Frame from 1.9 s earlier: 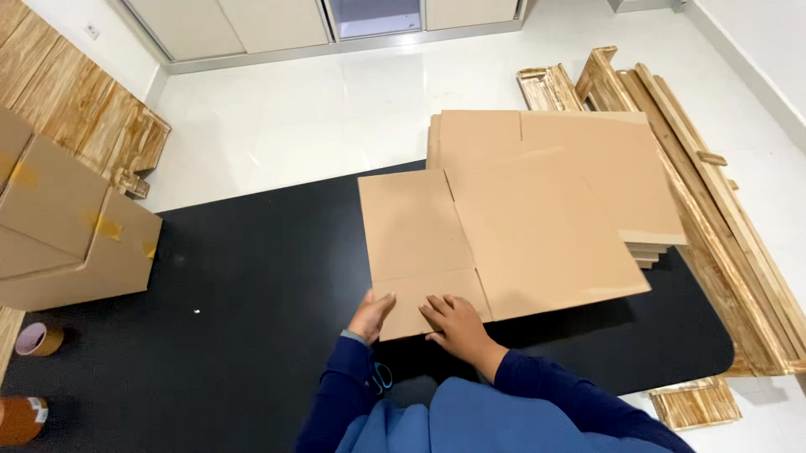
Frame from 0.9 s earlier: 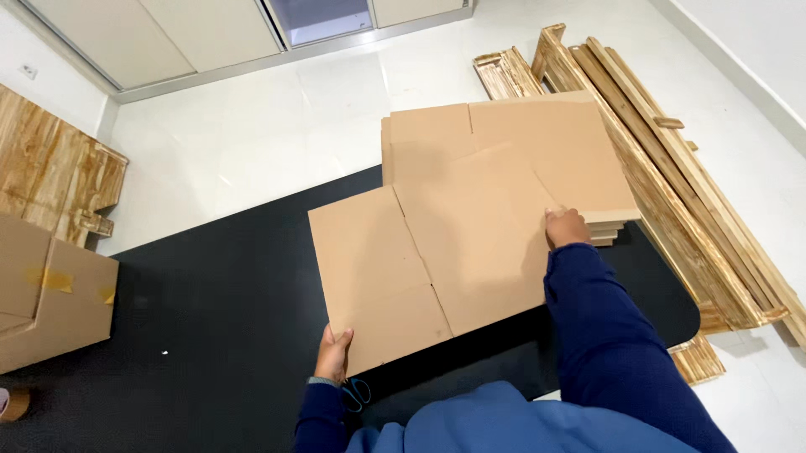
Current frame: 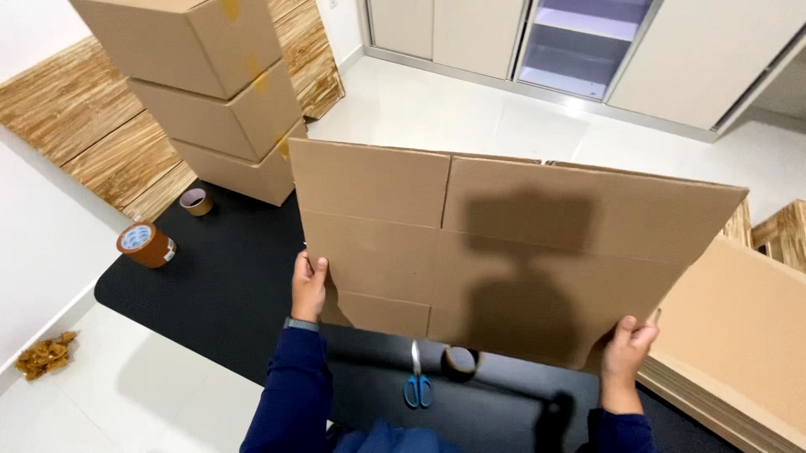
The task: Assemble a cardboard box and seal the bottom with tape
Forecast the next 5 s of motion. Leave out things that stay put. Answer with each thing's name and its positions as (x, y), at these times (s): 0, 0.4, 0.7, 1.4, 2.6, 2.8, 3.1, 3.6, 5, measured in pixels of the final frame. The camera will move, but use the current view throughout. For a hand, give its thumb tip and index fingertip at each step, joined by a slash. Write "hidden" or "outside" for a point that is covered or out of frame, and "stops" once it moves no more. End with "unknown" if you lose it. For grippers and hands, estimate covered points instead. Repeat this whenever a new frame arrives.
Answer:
brown cardboard box: (491, 252) (395, 262) (360, 263) (362, 255) (314, 229) (324, 231) (301, 227) (288, 220) (295, 213)
left hand: (323, 260)/(320, 250) (254, 256)/(255, 246) (243, 246)/(241, 236) (247, 233)/(244, 223) (257, 293)/(254, 288) (264, 300)/(260, 294) (203, 270)/(193, 213) (244, 257)/(227, 235) (249, 256)/(249, 239)
right hand: (634, 318)/(636, 328) (520, 326)/(535, 324) (471, 323)/(484, 325) (425, 282)/(451, 273) (318, 216)/(359, 207) (353, 212)/(371, 214) (352, 224)/(352, 213) (306, 282)/(337, 284) (295, 286)/(297, 253)

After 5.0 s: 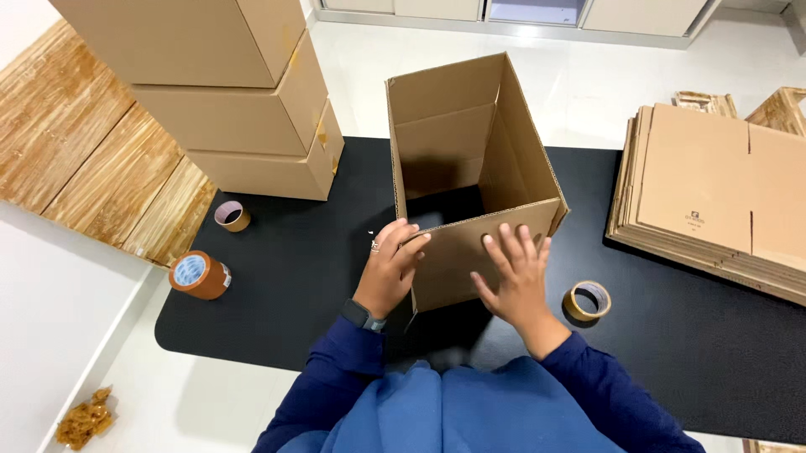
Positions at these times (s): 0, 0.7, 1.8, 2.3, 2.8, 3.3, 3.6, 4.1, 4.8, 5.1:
brown cardboard box: (466, 195) (465, 198) (432, 198) (451, 200) (453, 203) (470, 201) (468, 199) (459, 199) (453, 196) (452, 195)
left hand: (419, 252)/(428, 233) (437, 260)/(415, 241) (352, 238)/(366, 232) (352, 274)/(353, 245) (348, 210)/(329, 196) (400, 200)/(364, 173) (514, 292)/(522, 255) (472, 273)/(477, 248) (464, 278)/(455, 257) (471, 282)/(461, 257)
right hand: (474, 272)/(482, 237) (465, 242)/(472, 219) (556, 172)/(539, 135) (541, 200)/(558, 176) (510, 266)/(517, 244) (497, 296)/(505, 274) (599, 217)/(617, 185) (599, 193)/(578, 170) (487, 264)/(487, 227) (485, 263)/(479, 232)

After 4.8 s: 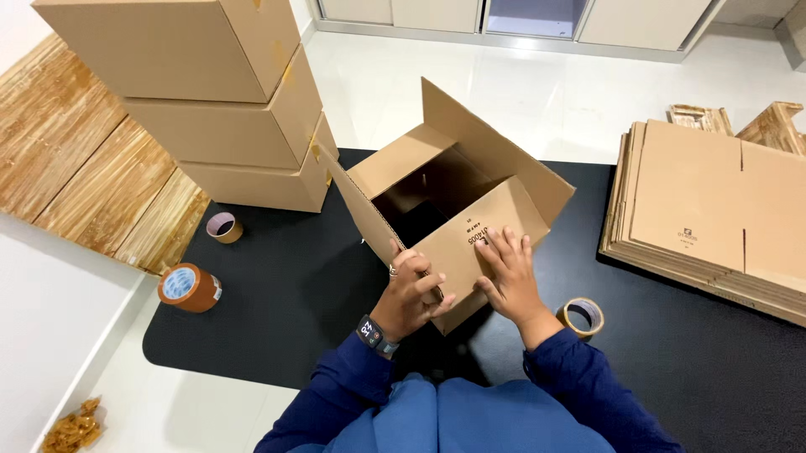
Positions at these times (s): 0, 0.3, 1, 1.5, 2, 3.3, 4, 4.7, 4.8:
brown cardboard box: (443, 211) (443, 211) (463, 227) (466, 228) (470, 229) (463, 224) (458, 237) stops
left hand: (454, 295)/(444, 274) (460, 299)/(450, 274) (369, 262)/(306, 232) (372, 263)/(351, 236) (383, 271)/(371, 261) (438, 272)/(435, 248) (438, 274)/(435, 247) (470, 267)/(466, 228) (488, 263)/(482, 222)
right hand: (477, 280)/(478, 242) (475, 278)/(470, 246) (554, 251)/(528, 244) (541, 318)/(538, 295) (576, 282)/(561, 272) (556, 255)/(575, 218) (515, 203)/(524, 171) (499, 243)/(509, 226) (499, 242)/(509, 226)

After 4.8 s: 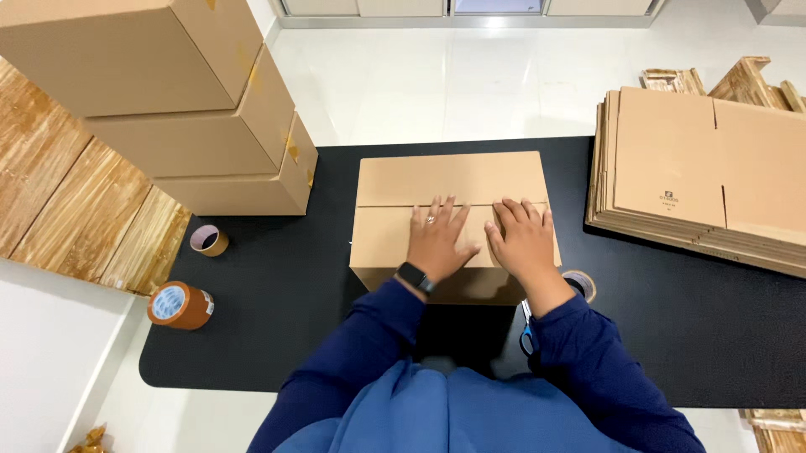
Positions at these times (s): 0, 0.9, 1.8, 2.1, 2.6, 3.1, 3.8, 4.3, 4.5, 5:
yellow-brown packing tape roll: (578, 286) (583, 280) (500, 172) (445, 196) (444, 192) (459, 173) (437, 178) (412, 177) (420, 174) (454, 179)
left hand: (478, 247)/(467, 206) (485, 242)/(471, 211) (458, 225)/(438, 183) (447, 228)/(428, 173) (455, 209)/(450, 193) (458, 219)/(450, 203) (460, 221)/(454, 217) (462, 228)/(447, 221) (464, 225)/(450, 215) (458, 221)/(443, 210)
right hand: (487, 224)/(495, 207) (563, 299)/(569, 282) (506, 208)/(509, 198) (471, 214)/(472, 209) (466, 216)/(477, 175) (466, 222)/(482, 172) (471, 212)/(480, 213) (461, 218)/(478, 219) (465, 214)/(481, 216) (464, 212)/(468, 209)

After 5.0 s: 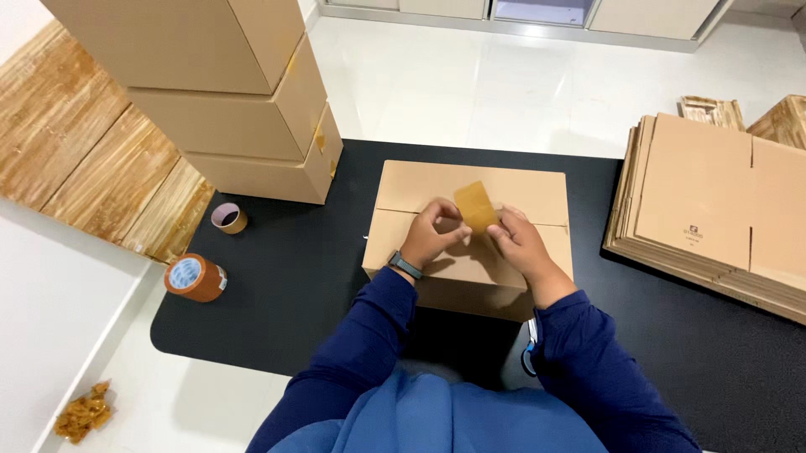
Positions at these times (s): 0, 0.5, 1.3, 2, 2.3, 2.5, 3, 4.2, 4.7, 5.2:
yellow-brown packing tape roll: (476, 206) (479, 216) (482, 218) (486, 242) (489, 238) (490, 237) (487, 238) stops
left hand: (473, 233)/(459, 220) (477, 238)/(464, 203) (472, 232)/(459, 205) (479, 258)/(475, 204) (482, 260)/(480, 220) (482, 259)/(478, 221) (476, 235)/(473, 221) (466, 232)/(463, 231) (464, 226)/(462, 214) (463, 227)/(450, 227)
right hand: (480, 225)/(484, 222) (497, 222)/(487, 204) (478, 240)/(488, 200) (502, 235)/(483, 207) (505, 239)/(487, 206) (505, 238)/(488, 205) (498, 242)/(486, 205) (486, 245)/(484, 210) stops

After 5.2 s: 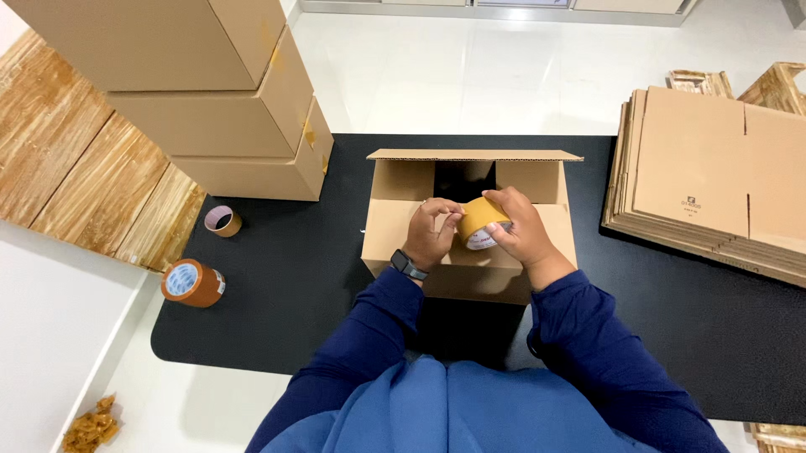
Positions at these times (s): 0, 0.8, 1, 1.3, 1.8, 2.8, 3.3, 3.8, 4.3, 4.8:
left hand: (463, 212)/(449, 212) (465, 218)/(445, 206) (466, 221)/(441, 185) (466, 215)/(449, 178) (466, 214)/(475, 212) (464, 216)/(474, 213) (468, 218)/(473, 216) (468, 218)/(476, 212) (466, 218)/(469, 221) (466, 225)/(480, 222)

